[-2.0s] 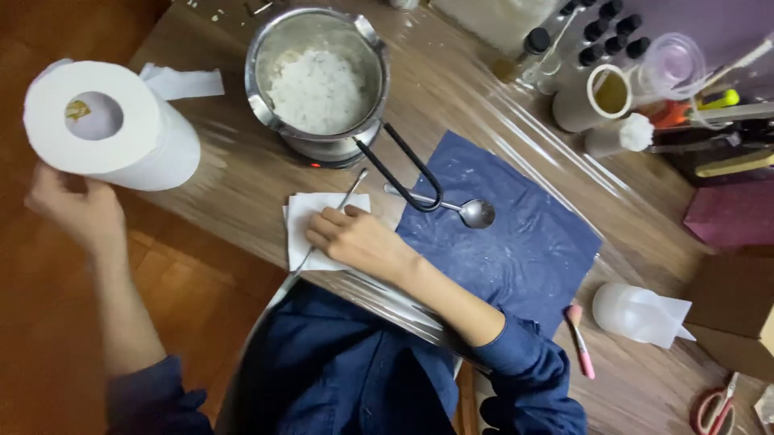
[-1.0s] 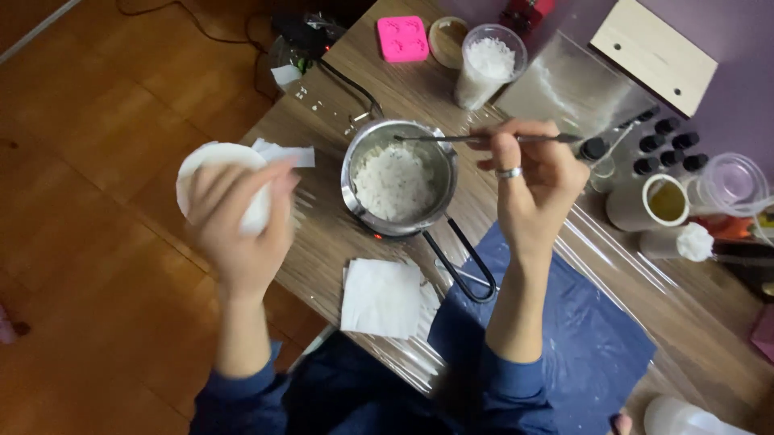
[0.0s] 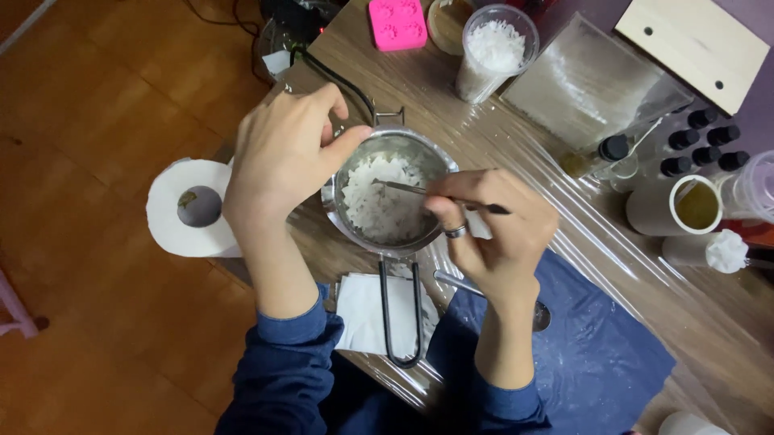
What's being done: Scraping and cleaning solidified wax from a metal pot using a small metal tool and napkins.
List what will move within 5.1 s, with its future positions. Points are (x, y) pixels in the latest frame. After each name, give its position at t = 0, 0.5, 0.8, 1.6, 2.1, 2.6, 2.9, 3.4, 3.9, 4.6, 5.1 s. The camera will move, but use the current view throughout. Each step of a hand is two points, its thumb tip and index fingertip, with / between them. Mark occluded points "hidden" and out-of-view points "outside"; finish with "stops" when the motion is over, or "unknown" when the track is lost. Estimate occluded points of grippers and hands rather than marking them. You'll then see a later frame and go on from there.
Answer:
thin metal scraping tool: (440, 196) (430, 194) (436, 181) (432, 172) (411, 190) (464, 188) (463, 179) (433, 181) (446, 199) (475, 195) (486, 201)
left hand: (367, 130)/(339, 123) (366, 124)/(341, 134) (378, 112)/(388, 129) (356, 149)/(352, 145) (347, 148)/(347, 146) (354, 144)/(347, 139) (356, 142)/(351, 142) (353, 142)/(348, 145) (359, 140)/(354, 125) (372, 169)/(378, 156) (365, 157)/(350, 171)
right hand: (432, 197)/(438, 200) (406, 196)/(418, 203) (424, 178)/(428, 181) (430, 169)/(431, 179) (408, 193)/(412, 202) (456, 183)/(459, 193) (454, 172)/(458, 181) (420, 178)/(424, 182) (439, 205)/(431, 204) (452, 186)/(452, 197) (462, 195)/(456, 201)

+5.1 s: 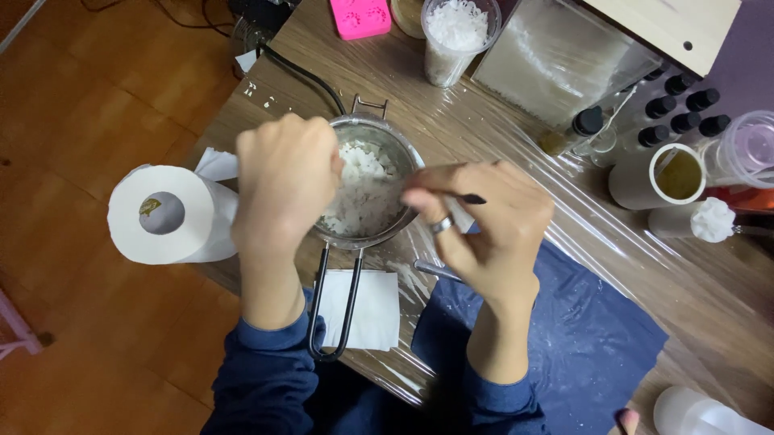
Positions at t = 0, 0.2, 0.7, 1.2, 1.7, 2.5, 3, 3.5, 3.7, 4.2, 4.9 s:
thin metal scraping tool: (435, 193) (393, 235) (374, 194) (405, 159) (417, 164) (408, 203) (435, 187) (403, 177) (467, 162) (468, 160) (454, 151)
left hand: (331, 155)/(315, 170) (341, 127)/(312, 110) (334, 126)/(325, 142) (321, 129)/(307, 146) (317, 133)/(306, 155) (314, 143)/(330, 124) (311, 142)/(329, 127) (316, 143)/(323, 147) (336, 119)/(357, 112) (371, 130)/(371, 124) (365, 119)/(367, 123)
right hand: (408, 189)/(408, 195) (351, 245)/(363, 242) (349, 206)/(360, 202) (394, 158)/(395, 163) (409, 158)/(424, 176) (387, 214)/(402, 215) (413, 186)/(406, 189) (396, 179)/(395, 187) (472, 156)/(453, 165) (466, 151)/(458, 164) (453, 144)/(450, 152)

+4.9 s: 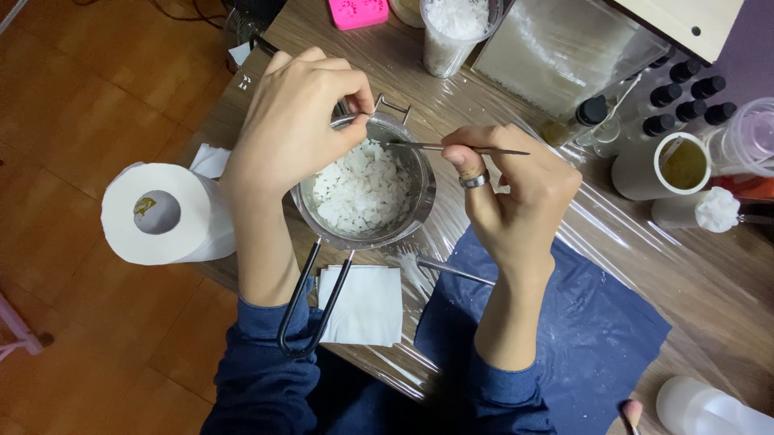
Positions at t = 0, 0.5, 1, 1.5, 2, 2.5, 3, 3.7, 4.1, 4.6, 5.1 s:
left hand: (359, 115)/(361, 119) (366, 117)/(359, 120) (358, 120)/(388, 88) (364, 118)/(392, 113) (359, 119)/(383, 109) (351, 115)/(373, 104) (346, 117)/(374, 105) (346, 110)/(362, 109) (343, 125)/(366, 106) (338, 123)/(365, 101) (332, 129)/(370, 101)
right hand: (451, 140)/(448, 148) (442, 141)/(440, 149) (442, 148)/(438, 155) (431, 145)/(432, 153) (434, 145)/(434, 154) (435, 142)/(436, 157) (438, 143)/(436, 151) stops

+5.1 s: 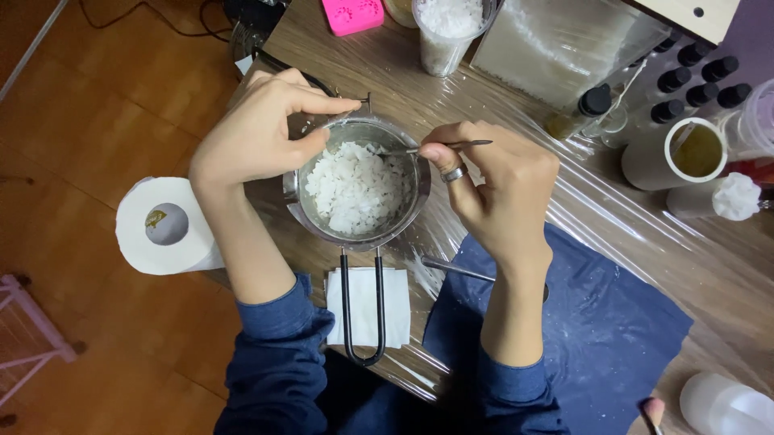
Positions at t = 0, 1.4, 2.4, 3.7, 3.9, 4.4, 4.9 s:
left hand: (325, 132)/(361, 103) (340, 121)/(367, 101) (338, 122)/(364, 104) (336, 124)/(365, 103) (339, 121)/(364, 103) (346, 120)/(359, 107) (334, 122)/(362, 104)

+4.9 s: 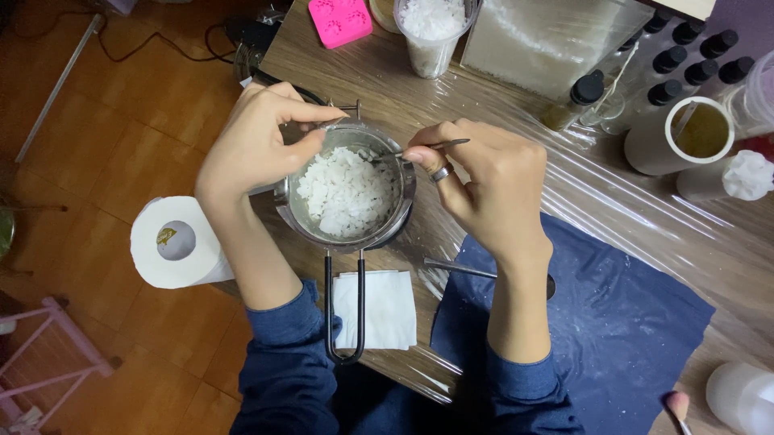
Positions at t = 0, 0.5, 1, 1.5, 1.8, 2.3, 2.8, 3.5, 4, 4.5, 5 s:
thin metal scraping tool: (418, 150) (418, 150) (418, 150) (417, 150) (417, 150) (417, 152) (416, 153) (426, 163) (436, 159) (472, 141) (479, 136)
left hand: (321, 130)/(347, 111) (330, 130)/(350, 113) (322, 130)/(341, 114) (326, 128)/(341, 118) (329, 129)/(340, 117) (304, 129)/(322, 145) (305, 130)/(330, 118) (301, 142)/(336, 141) (324, 159)/(341, 160) (340, 155)/(348, 167) (356, 163)/(355, 161)
right hand: (408, 148)/(416, 155) (405, 146)/(416, 156) (407, 149)/(415, 156) (405, 148)/(414, 156) (405, 149)/(414, 157) (406, 152)/(414, 159) (405, 154)/(416, 161) (417, 163)/(415, 169) (435, 154)/(425, 159) (495, 127)/(471, 133) (514, 119)/(485, 129)

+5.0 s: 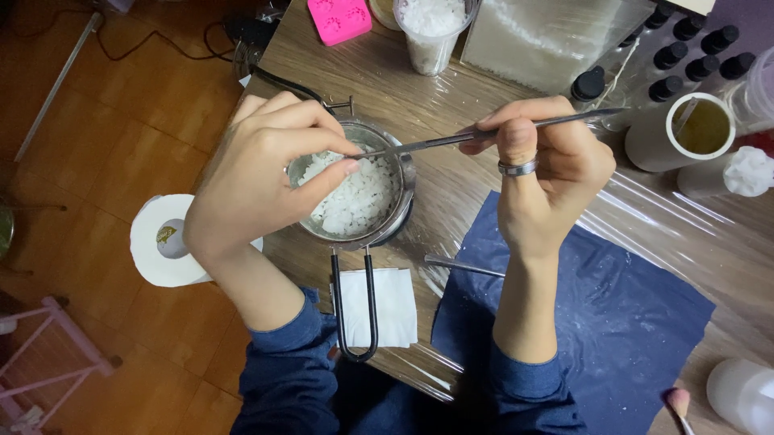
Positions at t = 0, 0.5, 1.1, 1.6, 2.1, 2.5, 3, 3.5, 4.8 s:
thin metal scraping tool: (481, 134) (483, 134) (464, 143) (456, 171) (497, 146) (485, 117) (406, 143) (376, 167) (367, 175)
left hand: (358, 162)/(356, 160) (343, 135)/(327, 156) (334, 114)/(331, 137) (336, 113)/(334, 140) (340, 149)/(331, 177) (347, 156)/(339, 179) (322, 151)/(320, 172) (304, 145)/(315, 159) (294, 131)/(292, 141)
right hand: (516, 117)/(486, 127) (516, 123)/(485, 130) (486, 143)/(467, 137) (467, 197)/(460, 170) (548, 138)/(512, 132) (568, 82)/(537, 98) (387, 143)/(395, 159) (358, 169)/(363, 177) (354, 175)/(376, 191)

